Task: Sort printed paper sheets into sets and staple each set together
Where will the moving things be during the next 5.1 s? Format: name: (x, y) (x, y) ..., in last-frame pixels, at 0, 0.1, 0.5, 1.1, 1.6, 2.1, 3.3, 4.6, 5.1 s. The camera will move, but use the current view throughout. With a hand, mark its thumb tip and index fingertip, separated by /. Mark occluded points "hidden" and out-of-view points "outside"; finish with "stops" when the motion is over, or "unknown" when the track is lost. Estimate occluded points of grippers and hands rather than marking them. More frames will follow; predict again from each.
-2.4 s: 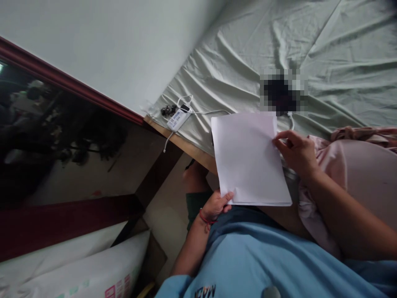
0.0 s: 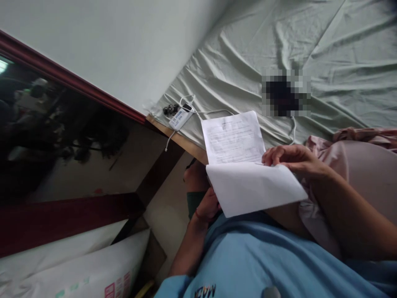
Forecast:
stack of printed white paper sheets: (245, 166) (244, 162) (249, 161) (257, 161) (251, 167) (258, 176) (261, 193) (251, 183) hidden
left hand: (230, 193)/(223, 200) (230, 193)/(226, 201) (231, 197)/(233, 201) (240, 197)/(242, 198) (219, 152)/(224, 151) (232, 157)/(238, 158) (235, 162)/(242, 167) (224, 157)/(221, 162) unknown
right hand: (281, 167)/(276, 166) (280, 154)/(278, 153) (274, 141)/(280, 138) (270, 146)/(273, 151) (263, 154)/(265, 157) (263, 129)/(253, 120) (228, 145)/(230, 147) (225, 140)/(227, 142) (222, 144)/(217, 149)

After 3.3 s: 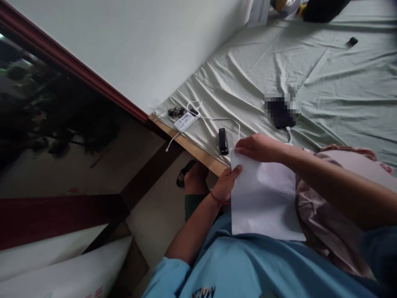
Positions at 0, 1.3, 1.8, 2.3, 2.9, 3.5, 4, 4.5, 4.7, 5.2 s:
stack of printed white paper sheets: (264, 194) (252, 187) hidden hidden (248, 170) (255, 167) (264, 161) (262, 164) (260, 164) (261, 168)
left hand: (243, 165)/(246, 170) (229, 161)/(225, 165) unknown
right hand: (237, 149)/(237, 152) (229, 146)/(230, 148) (229, 148)/(223, 153) (243, 138)/(235, 137) (265, 158)/(267, 159) (273, 153)/(277, 156) (296, 144)/(295, 146) (292, 146)/(290, 148) (288, 148)/(287, 149) (279, 152)/(279, 155)

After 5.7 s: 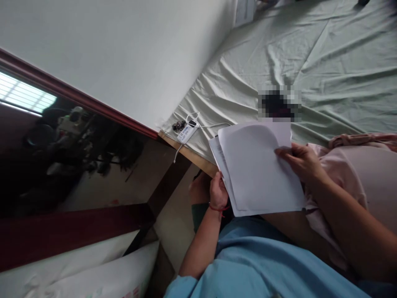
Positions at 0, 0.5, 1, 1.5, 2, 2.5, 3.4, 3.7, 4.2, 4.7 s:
left hand: (222, 172)/(228, 171) (230, 174)/(227, 169) (228, 174)/(227, 169) (222, 171)/(224, 170) (223, 172)/(225, 169) (224, 174)/(225, 172) unknown

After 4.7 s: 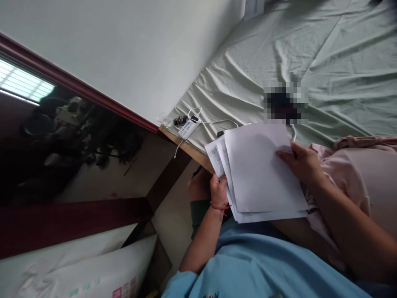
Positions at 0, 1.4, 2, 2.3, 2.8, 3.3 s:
stack of printed white paper sheets: (259, 171) (261, 172) (262, 170) (260, 171) (266, 167) (269, 166)
right hand: (279, 153)/(285, 156) (299, 140)/(301, 139) (282, 150)/(293, 153) (279, 152)/(284, 154) (287, 148)/(288, 149) (296, 144)/(298, 139)

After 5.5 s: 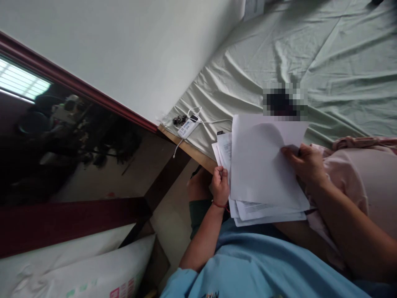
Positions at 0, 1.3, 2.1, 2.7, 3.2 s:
stack of printed white paper sheets: (263, 169) (267, 165) (273, 172) (274, 172) (263, 170)
left hand: (225, 169)/(224, 169) (221, 169)/(218, 165) (230, 172)/(226, 167) (229, 174)/(225, 166) (229, 171)/(223, 158)
right hand: (283, 150)/(285, 155) (286, 148)/(287, 148) (292, 145)/(294, 147) (292, 144)/(294, 144) (279, 152)/(282, 154)

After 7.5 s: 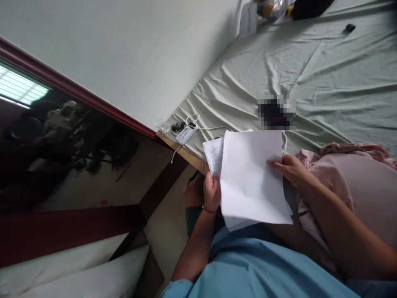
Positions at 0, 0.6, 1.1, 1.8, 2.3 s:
stack of printed white paper sheets: (251, 177) (256, 188) (255, 185) (251, 186) (251, 185)
left hand: (217, 172)/(219, 176) (226, 174)/(227, 172) (226, 171)/(228, 170) (227, 175)/(230, 175) (232, 172)/(238, 173)
right hand: (267, 164)/(268, 167) (266, 168)/(269, 171) (265, 167)/(267, 160) (257, 145)/(258, 147) (242, 145)/(243, 148)

